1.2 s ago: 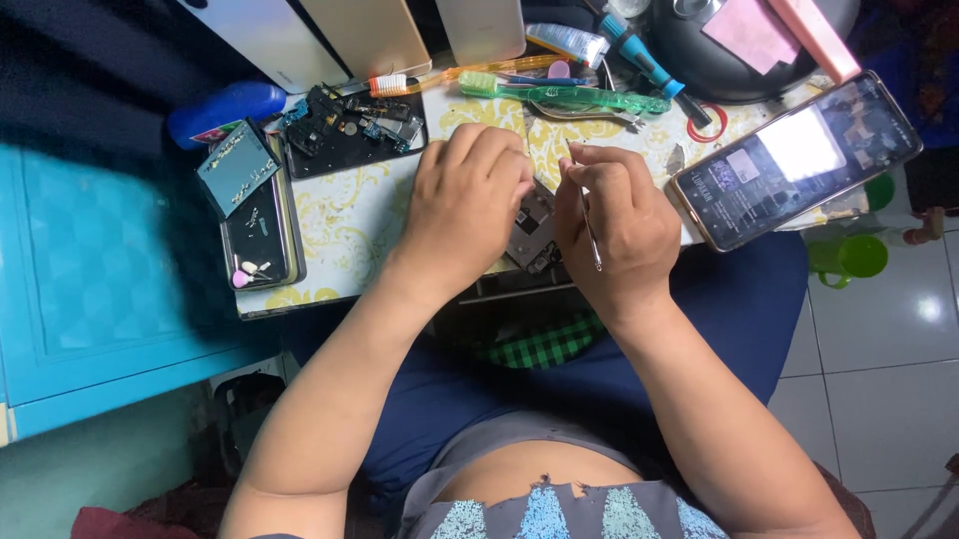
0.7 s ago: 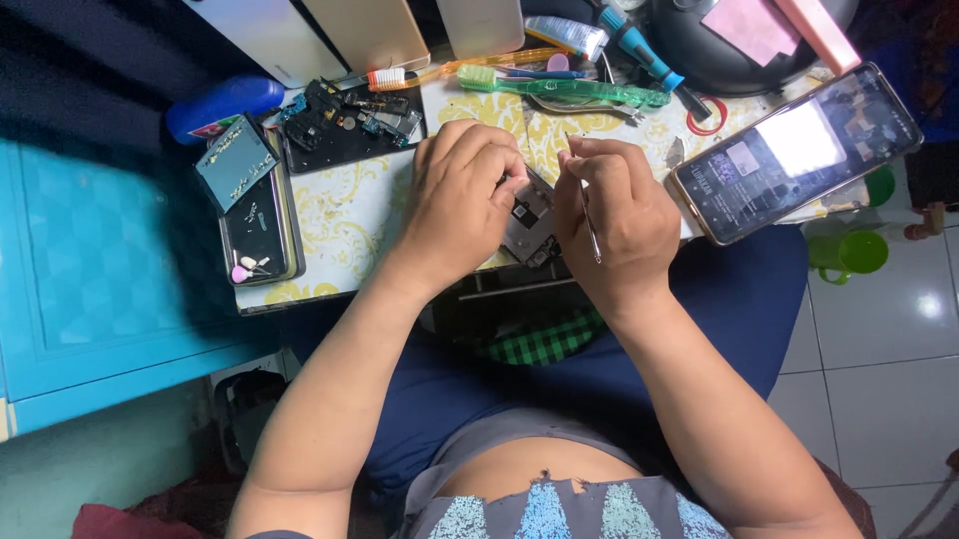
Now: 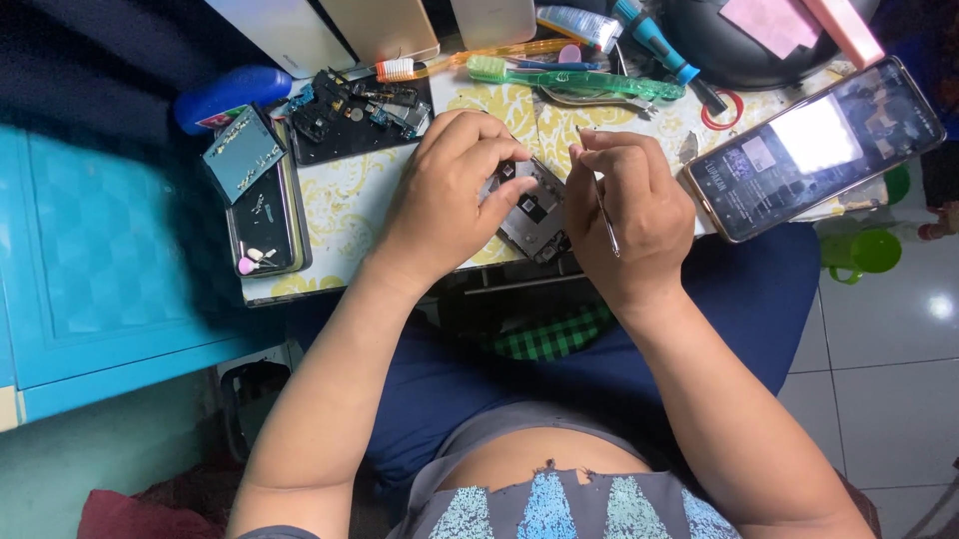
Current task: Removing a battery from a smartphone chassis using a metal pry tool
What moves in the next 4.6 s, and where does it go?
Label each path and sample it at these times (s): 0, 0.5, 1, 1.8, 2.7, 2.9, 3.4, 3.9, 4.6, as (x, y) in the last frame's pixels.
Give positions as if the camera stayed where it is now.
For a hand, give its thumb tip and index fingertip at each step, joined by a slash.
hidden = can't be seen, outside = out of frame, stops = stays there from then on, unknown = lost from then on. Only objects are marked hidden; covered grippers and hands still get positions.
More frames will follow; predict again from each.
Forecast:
thin metal pry tool: (601, 199) (599, 198) (596, 201) (719, 246) (827, 298) (804, 294) (749, 276) (639, 269) (557, 218)
left hand: (530, 173)/(524, 160) (529, 159)/(525, 165) (536, 164)/(528, 179) (557, 140)/(559, 162) (625, 142)/(628, 145) (623, 133)/(633, 125) (654, 181)/(662, 161) (534, 189)/(546, 192) (525, 249)/(494, 172)
right hand: (583, 146)/(586, 167) (581, 146)/(583, 167) (581, 148)/(583, 166) (653, 187)/(673, 200) (791, 239)/(829, 256) (764, 239)/(799, 256) (700, 241)/(729, 251) (607, 253)/(619, 252) (526, 192)/(535, 211)

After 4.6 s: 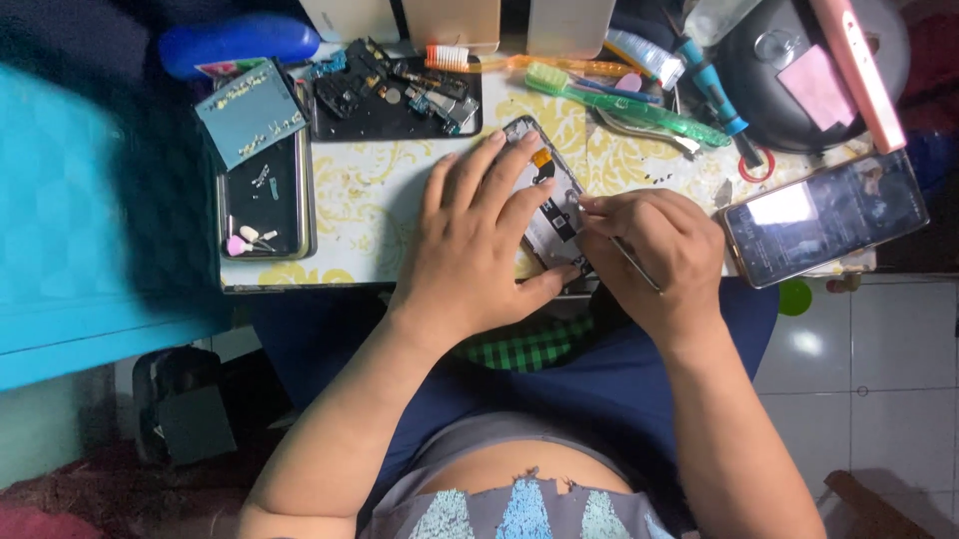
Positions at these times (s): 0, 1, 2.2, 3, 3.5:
left hand: (565, 271)/(549, 188) (591, 290)/(553, 185) (585, 288)/(566, 183) (590, 286)/(560, 170) (593, 288)/(556, 179)

